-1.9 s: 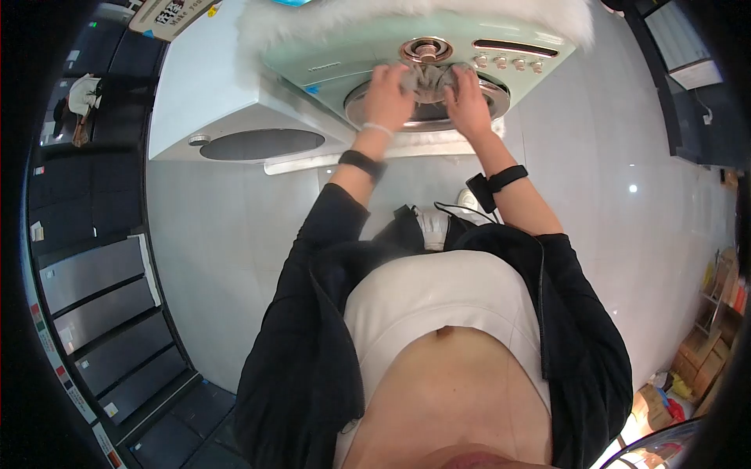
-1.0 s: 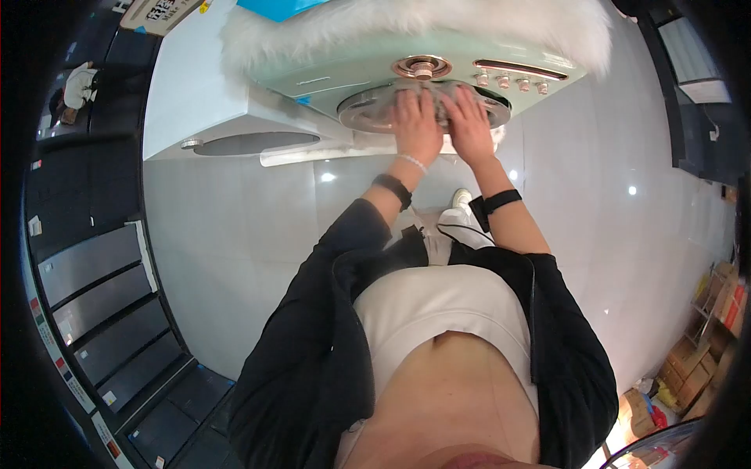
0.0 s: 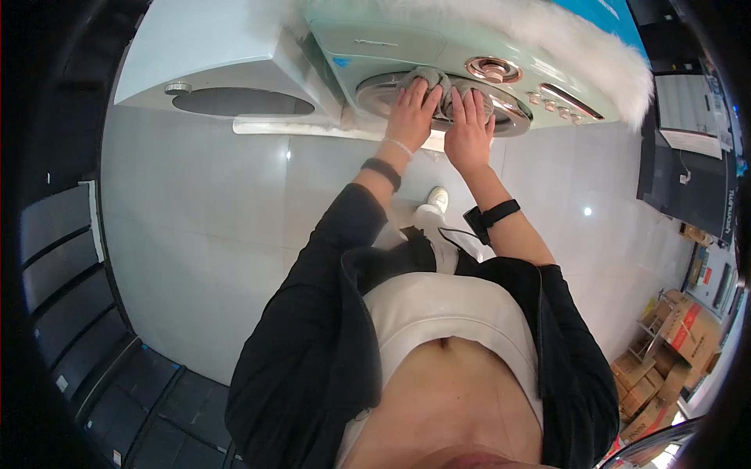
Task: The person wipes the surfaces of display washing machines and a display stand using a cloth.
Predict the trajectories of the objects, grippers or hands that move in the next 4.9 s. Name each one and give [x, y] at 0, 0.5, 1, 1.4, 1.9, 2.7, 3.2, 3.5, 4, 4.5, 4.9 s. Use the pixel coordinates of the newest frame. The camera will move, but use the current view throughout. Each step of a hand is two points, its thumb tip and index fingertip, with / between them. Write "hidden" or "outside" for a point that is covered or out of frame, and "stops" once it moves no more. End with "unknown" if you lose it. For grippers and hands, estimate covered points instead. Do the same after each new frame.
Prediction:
gray cleaning cloth: [444, 91] [396, 89] [417, 86] [499, 112] [531, 132] [604, 139] [619, 129] [609, 118] [612, 125] [583, 138] [581, 141]
left hand: [429, 109]/[439, 88] [388, 113]/[386, 84] [430, 115]/[430, 83] [495, 131]/[514, 108] [531, 143]/[544, 135] [583, 146]/[598, 132] [614, 109]/[622, 85] [594, 92]/[605, 84] [607, 98]/[610, 97] [597, 127]/[620, 121] [590, 152]/[595, 127]
right hand: [457, 126]/[455, 90] [415, 114]/[403, 85] [477, 142]/[470, 109] [512, 155]/[524, 121] [528, 144]/[529, 128] [609, 125]/[618, 115] [625, 105]/[633, 93] [602, 119]/[613, 109] [619, 114]/[631, 103] [582, 127]/[575, 121] [599, 140]/[590, 135]

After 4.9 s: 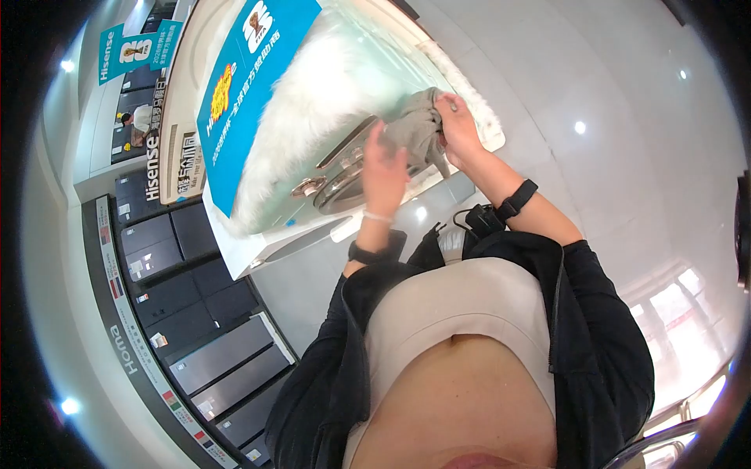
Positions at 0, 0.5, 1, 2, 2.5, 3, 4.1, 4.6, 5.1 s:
gray cleaning cloth: [418, 129] [369, 94] [425, 98] [393, 89] [380, 129] hidden [404, 133] [386, 134] [382, 143]
left hand: [402, 151]/[382, 126] [381, 122]/[374, 96] [429, 120]/[437, 104] [409, 107]/[412, 82] [390, 117]/[381, 100] [460, 115]/[456, 95] [421, 146]/[401, 141] [407, 143]/[377, 142] [395, 153]/[375, 146]
right hand: [435, 99]/[434, 100] [378, 124]/[376, 78] [424, 113]/[427, 99] [417, 100]/[404, 82] [415, 103]/[406, 66] [452, 103]/[446, 86] [425, 132]/[415, 132] [407, 127]/[393, 129] [399, 153]/[391, 135]

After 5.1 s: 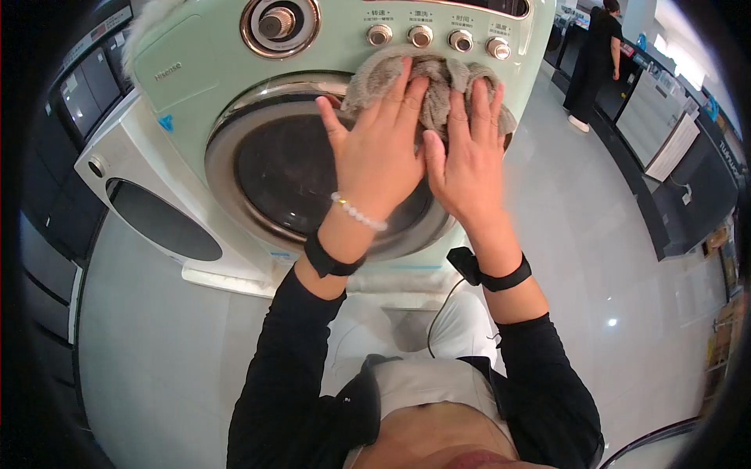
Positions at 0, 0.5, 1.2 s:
gray cleaning cloth: [429, 91] [427, 104] [429, 108]
left hand: [421, 132]/[420, 82] [415, 132]/[402, 82] [412, 132]/[400, 82]
right hand: [426, 137]/[455, 90] [487, 58]/[507, 43] [482, 51]/[499, 47]

